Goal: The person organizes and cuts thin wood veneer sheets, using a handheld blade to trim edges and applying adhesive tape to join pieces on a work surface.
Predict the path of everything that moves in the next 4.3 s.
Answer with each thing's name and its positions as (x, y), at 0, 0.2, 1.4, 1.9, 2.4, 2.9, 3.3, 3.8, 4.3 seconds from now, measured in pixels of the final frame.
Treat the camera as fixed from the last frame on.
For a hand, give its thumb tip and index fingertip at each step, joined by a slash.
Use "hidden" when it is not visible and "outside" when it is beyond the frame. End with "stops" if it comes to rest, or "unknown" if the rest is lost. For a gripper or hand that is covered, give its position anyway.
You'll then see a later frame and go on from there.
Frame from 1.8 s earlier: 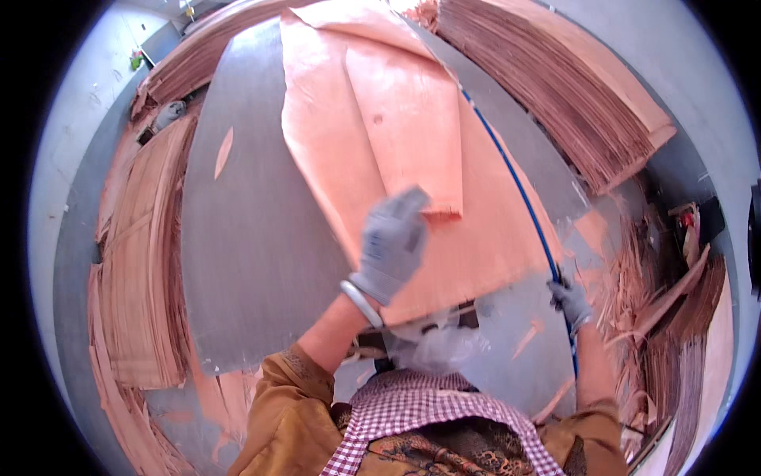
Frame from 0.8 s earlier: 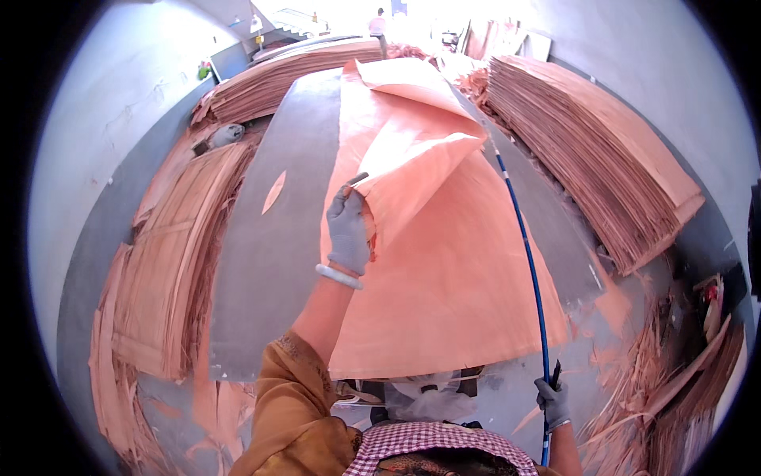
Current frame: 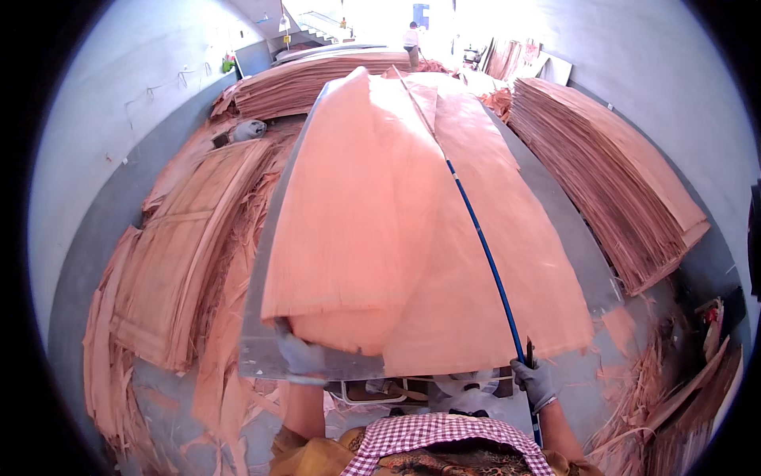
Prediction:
pink veneer sheet with a dark knot: (351, 208) (356, 215) (384, 265) (403, 223) (447, 203) (444, 199) (397, 189) (291, 181) (288, 219)
long blue pole: (478, 228) (468, 227) (508, 294) (515, 232) (541, 252) (520, 346) (488, 297) (435, 198) (412, 215)
dark handheld blade: (529, 352) (525, 352) (539, 380) (553, 316) (577, 351) (535, 381) (514, 332) (505, 286) (462, 277)
left hand: (286, 318)/(291, 302) (297, 349)/(307, 339) (390, 376)/(396, 349) (437, 348)/(445, 330) (488, 243)/(491, 243) (551, 250)/(543, 229) (453, 225)/(453, 213) (243, 233)/(276, 206) (241, 323)/(256, 313)
right hand: (516, 364)/(516, 367) (511, 363)/(511, 365) (525, 393)/(521, 393) (544, 329)/(542, 326) (569, 359)/(564, 360) (527, 385)/(519, 393) (496, 349)/(491, 346) (489, 306)/(489, 308) (450, 291)/(452, 299)

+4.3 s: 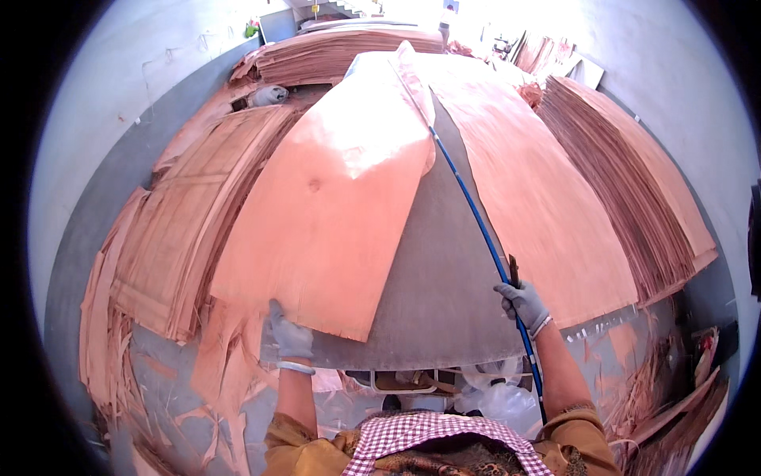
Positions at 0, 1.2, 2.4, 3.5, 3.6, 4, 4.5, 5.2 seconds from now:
pink veneer sheet with a dark knot: (339, 190) (377, 221) (426, 159) (402, 200) (402, 200) (405, 200) (422, 207) (404, 208)
plain pink veneer sheet: (535, 190) (535, 190) (535, 190) (535, 190) (535, 190) (535, 190) (535, 190) (547, 203)
long blue pole: (471, 202) (481, 196) (558, 217) (546, 225) (548, 227) (546, 227) (555, 230) (546, 214)
dark handheld blade: (514, 271) (545, 277) (594, 298) (588, 313) (589, 317) (587, 321) (588, 327) (579, 304)
left hand: (272, 301)/(288, 291) (438, 358)/(433, 337) (323, 201)/(339, 178) (364, 335)/(382, 322) (385, 340)/(394, 327) (430, 311)/(425, 309) (491, 335)/(496, 336) (329, 349)/(326, 348)
right hand: (501, 284)/(500, 292) (536, 291)/(531, 296) (584, 312)/(577, 311) (577, 325)/(570, 326) (577, 329)/(571, 330) (578, 336)/(572, 336) (579, 336)/(577, 334) (573, 316)/(577, 311)

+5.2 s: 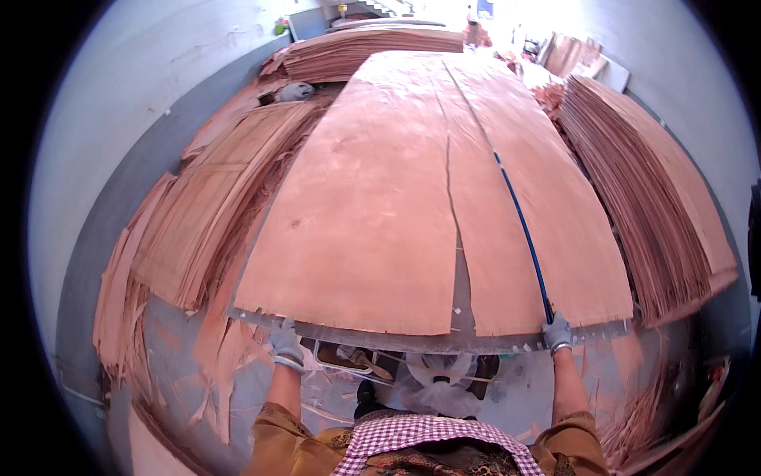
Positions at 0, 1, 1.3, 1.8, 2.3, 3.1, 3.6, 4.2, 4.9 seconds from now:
pink veneer sheet with a dark knot: (366, 196) (343, 200) (347, 196) (342, 204) (354, 203) (364, 227) (375, 232) (393, 228) (379, 235)
plain pink veneer sheet: (523, 196) (496, 190) (501, 189) (488, 185) (506, 205) (516, 241) (525, 262) stops
long blue pole: (518, 208) (488, 203) (492, 200) (494, 203) (505, 212) (511, 249) (536, 274) (536, 271) (535, 286)
dark handheld blade: (552, 312) (527, 318) (530, 317) (537, 304) (539, 306) (531, 311) (561, 322) (554, 378) (515, 339)
left hand: (282, 319)/(282, 318) (283, 313)/(281, 317) (282, 314)/(281, 318) (293, 308)/(292, 311) (288, 305)/(289, 309) (420, 328)/(432, 307) (427, 322)/(431, 308) (437, 335)/(438, 320) (436, 323)/(436, 319)
right hand: (542, 324)/(549, 319) (521, 332)/(527, 330) (524, 333)/(531, 328) (531, 322)/(537, 314) (532, 322)/(540, 316) (525, 322)/(532, 318) (557, 330)/(559, 330) (545, 383)/(552, 383) (506, 349)/(505, 345)

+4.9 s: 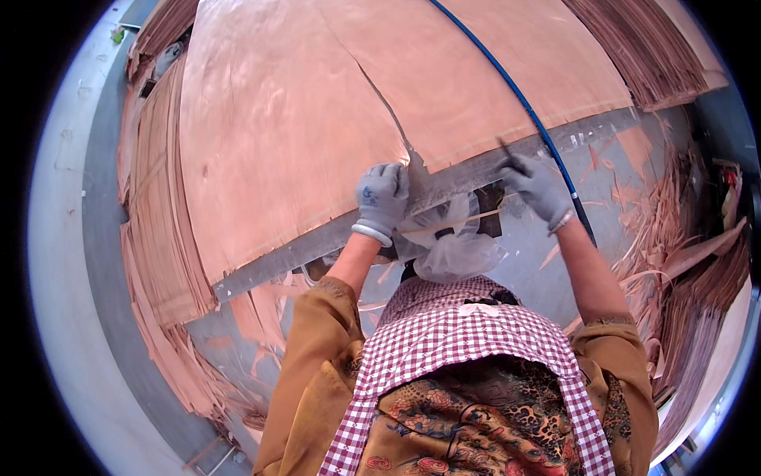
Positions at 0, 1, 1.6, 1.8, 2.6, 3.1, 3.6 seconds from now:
plain pink veneer sheet: (476, 59) (475, 62) (482, 80) stops
dark handheld blade: (510, 156) (430, 139) (517, 204) (519, 220) (499, 242) (479, 259) (505, 272)
translucent plastic bag: (458, 255) (458, 255) (458, 255) (458, 255) (461, 248) (461, 237) (457, 246)
left hand: (404, 174)/(401, 169) (409, 172)/(403, 151) (421, 182)/(415, 159) (422, 183)/(414, 160) (453, 250)/(449, 236) (438, 218)/(440, 214) (430, 215)/(434, 212)
right hand: (503, 173)/(501, 167) (421, 164)/(425, 162) (512, 222)/(506, 221) (515, 238)/(509, 231) (498, 266)/(490, 263) (466, 275)/(472, 252) (486, 287)/(483, 278)

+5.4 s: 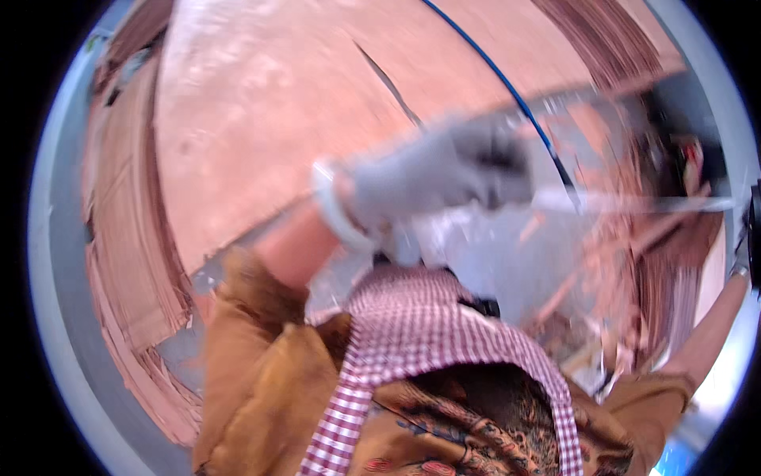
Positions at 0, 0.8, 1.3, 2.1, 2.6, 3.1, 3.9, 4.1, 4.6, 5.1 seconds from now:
pink veneer sheet with a dark knot: (274, 101) (274, 101) (274, 101) (274, 101) (274, 101) (274, 101) (271, 112) (269, 116) (269, 128) (269, 128)
dark handheld blade: hidden (507, 189) (385, 228) (368, 228) (376, 226) (397, 210) (449, 59) (415, 48) (384, 60) (395, 64)
white adhesive tape strip: (624, 203) (463, 213) (409, 269) (309, 252) (311, 401) (381, 238) (462, 111) (441, 107) (423, 116) (430, 123)
left hand: (520, 197)/(521, 191) (435, 233)/(436, 238) (395, 278)/(398, 273) (291, 270)/(290, 272) (272, 473)/outside (367, 244)/(370, 236) (380, 98)/(368, 79) (384, 99)/(373, 82) (388, 96)/(374, 74) (390, 95)/(380, 70)

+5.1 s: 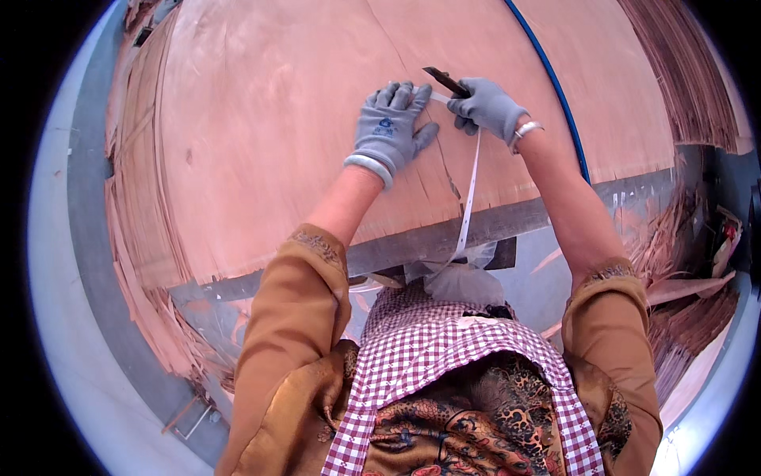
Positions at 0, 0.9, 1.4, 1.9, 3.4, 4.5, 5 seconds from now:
dark handheld blade: (446, 82) (502, 160) (508, 166) (469, 155) (544, 363) (615, 316) (631, 206)
white adhesive tape strip: (473, 178) (496, 221) (498, 224) (474, 230) (509, 292) (478, 243) (549, 243)
left hand: (431, 126)/(424, 88) (451, 222)/(453, 194) (452, 223)/(457, 200) (451, 224)/(452, 201) (511, 192)/(506, 185) (466, 200)/(461, 196) (537, 204)/(533, 178)
right hand: (447, 104)/(452, 107) (495, 185)/(489, 185) (499, 188)/(495, 189) (466, 180)/(461, 179) (537, 369)/(541, 363) (613, 327)/(610, 324) (634, 218)/(629, 216)

